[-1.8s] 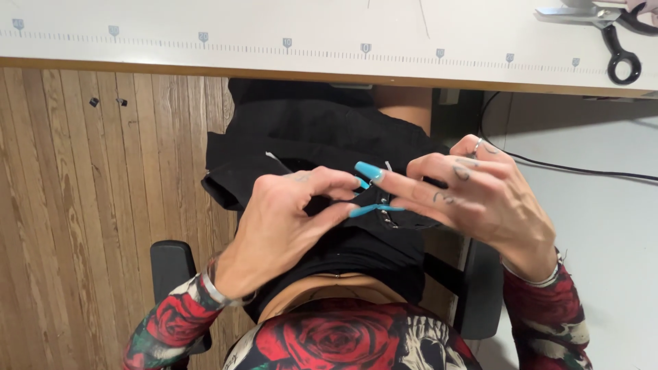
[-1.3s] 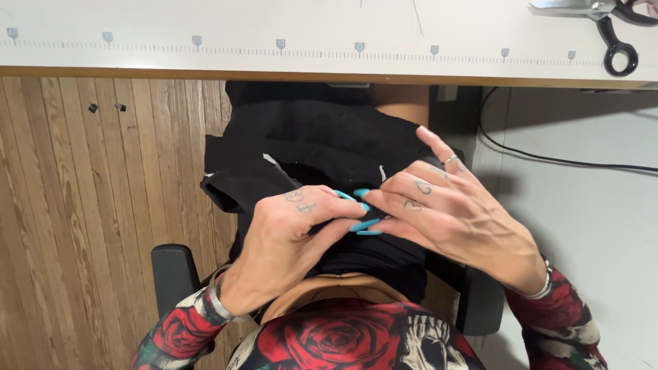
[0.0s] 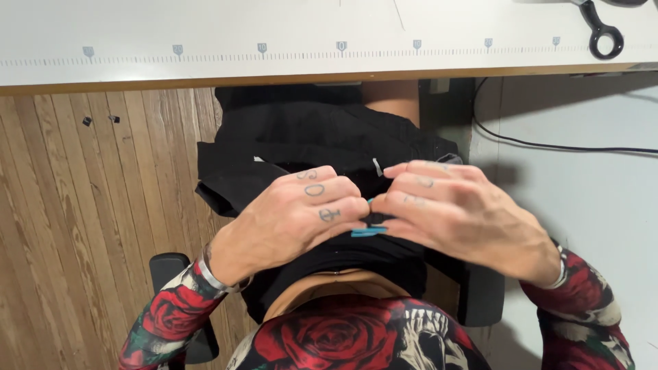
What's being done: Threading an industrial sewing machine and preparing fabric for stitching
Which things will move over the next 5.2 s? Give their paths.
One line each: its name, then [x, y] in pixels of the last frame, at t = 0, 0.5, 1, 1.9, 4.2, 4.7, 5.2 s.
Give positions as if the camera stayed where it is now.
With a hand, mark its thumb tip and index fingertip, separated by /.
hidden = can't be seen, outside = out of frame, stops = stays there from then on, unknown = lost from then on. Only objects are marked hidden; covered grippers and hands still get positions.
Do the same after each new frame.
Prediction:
black jeans with white pocket lining: [324, 154] [318, 157] [316, 159] [310, 159] [325, 130] [269, 59] outside
left hand: [360, 223]/[361, 213] [361, 219]/[356, 213] [351, 216]/[351, 218] [352, 222]/[349, 220] unknown

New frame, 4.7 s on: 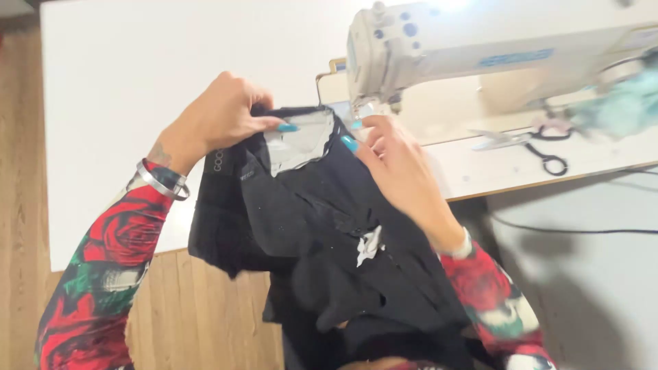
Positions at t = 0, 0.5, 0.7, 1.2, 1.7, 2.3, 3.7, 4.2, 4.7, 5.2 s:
black jeans with white pocket lining: [324, 221] [323, 187] [324, 185] [325, 184] [332, 183] [338, 173] [343, 179] [321, 193] [323, 195] [324, 169]
left hand: [282, 126]/[273, 120] [282, 112]/[277, 105] [305, 118]/[298, 101] [284, 177]/[308, 151] [337, 133]/[343, 94] [337, 134]/[342, 106] [343, 147]/[366, 132] [330, 150]/[353, 140] [325, 155]/[343, 138] [326, 123]/[345, 111]
right hand: [355, 148]/[361, 126] [431, 183]/[431, 191] [440, 164]/[450, 165] [411, 156]/[403, 144] [445, 156]/[441, 140] [398, 146]/[389, 133] [412, 141]/[403, 132] [367, 168]/[367, 140] [360, 168]/[363, 138] [367, 152]/[370, 132]

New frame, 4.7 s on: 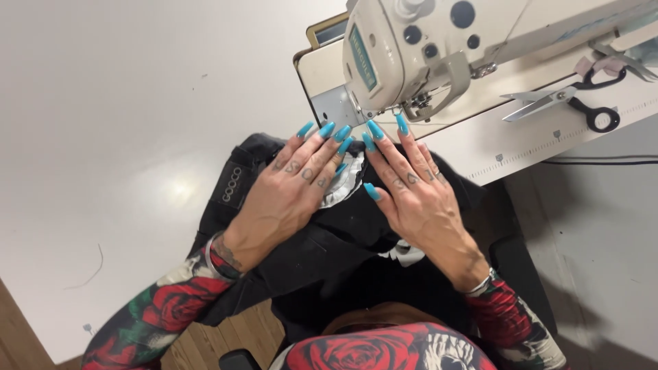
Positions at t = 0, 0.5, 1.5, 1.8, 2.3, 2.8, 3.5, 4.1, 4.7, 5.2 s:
black jeans with white pocket lining: [334, 231] [328, 198] [333, 202] [331, 200] [335, 206] [348, 210] [344, 222] [342, 222] [344, 224] [330, 241]
left hand: [326, 180]/[343, 152] [320, 140]/[339, 115] [326, 121]/[337, 100] [326, 110]/[315, 103] [335, 125]/[334, 109] [340, 143]/[343, 118] [339, 139]/[351, 113] [340, 137]/[350, 113] [336, 138]/[350, 111] [330, 144]/[342, 116]
right hand: [371, 189]/[368, 148] [374, 159]/[373, 130] [373, 144]/[376, 112] [379, 134]/[381, 105] [379, 142]/[378, 114] [385, 143]/[381, 116] [382, 155]/[385, 130] [381, 154]/[382, 128] [388, 145]/[389, 117] [379, 161]/[378, 132]

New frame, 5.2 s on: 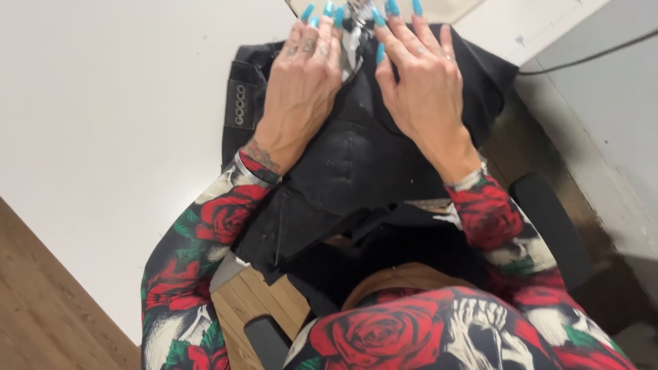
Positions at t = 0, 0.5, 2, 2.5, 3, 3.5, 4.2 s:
black jeans with white pocket lining: [355, 159] [358, 150] [360, 144] [348, 145] [328, 146] [330, 126] [337, 135]
left hand: [331, 55]/[335, 22] [325, 56]/[334, 19] [328, 54]/[338, 18] [325, 40]/[336, 4] [314, 18]/outside [314, 15]/outside [315, 23]/outside
right hand: [383, 56]/[376, 24] [392, 54]/[397, 22] [393, 65]/[399, 24] [380, 74]/[388, 32] [357, 82]/[371, 42] [357, 79]/[371, 34] [360, 79]/[374, 39]

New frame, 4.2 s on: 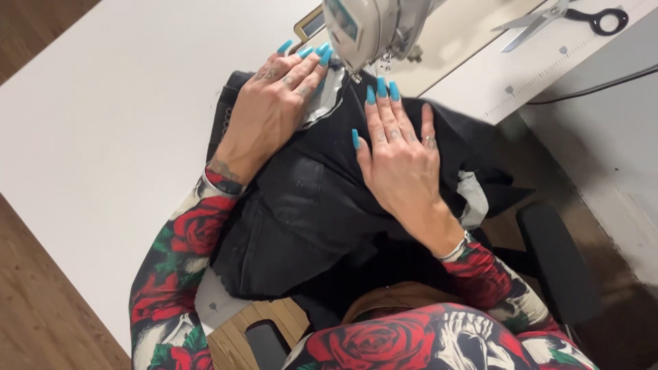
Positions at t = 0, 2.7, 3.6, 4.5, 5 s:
black jeans with white pocket lining: [334, 185] [359, 180] [340, 181] [351, 268] [346, 281]
left hand: [313, 87]/[324, 64] [325, 91]/[338, 56] [311, 107]/[329, 69] [328, 246]/[339, 218] [306, 281]/[308, 264]
right hand: [355, 135]/[367, 100] outside [439, 71]/[433, 40] [416, 219]/[413, 217] [403, 244]/[397, 238]

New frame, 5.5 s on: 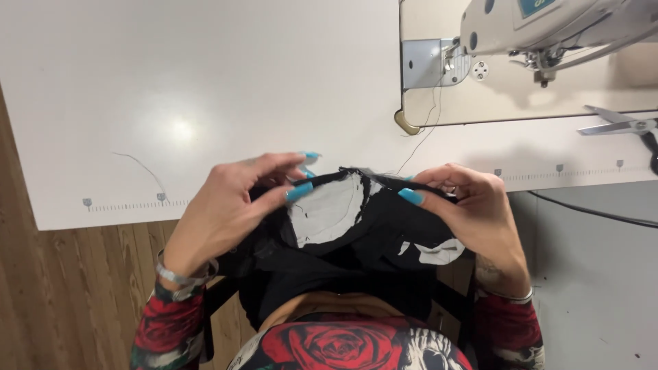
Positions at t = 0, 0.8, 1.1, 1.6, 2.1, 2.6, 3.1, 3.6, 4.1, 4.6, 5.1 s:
black jeans with white pocket lining: [350, 231] [325, 242] [336, 269] [342, 320] [379, 363] [350, 306] [353, 283] [365, 278] [414, 296] [438, 298] [430, 304]
left hand: [298, 192]/[312, 159] [265, 213]/[269, 193] [278, 246]/[284, 226] outside outside [339, 317]/[351, 310] [326, 282]/[342, 272] [341, 286]/[357, 274] [396, 306]/[408, 297] [425, 315]/[440, 306] [416, 313]/[437, 309]
right hand: [409, 193]/[416, 186] [600, 189]/[595, 219] [486, 210]/[511, 208] [431, 359]/[412, 320] [600, 255]/[626, 254] [472, 250]/[566, 161] [415, 154]/[599, 85] [525, 198]/[562, 143] [613, 211]/[620, 123] outside/[622, 113] outside/[629, 86]

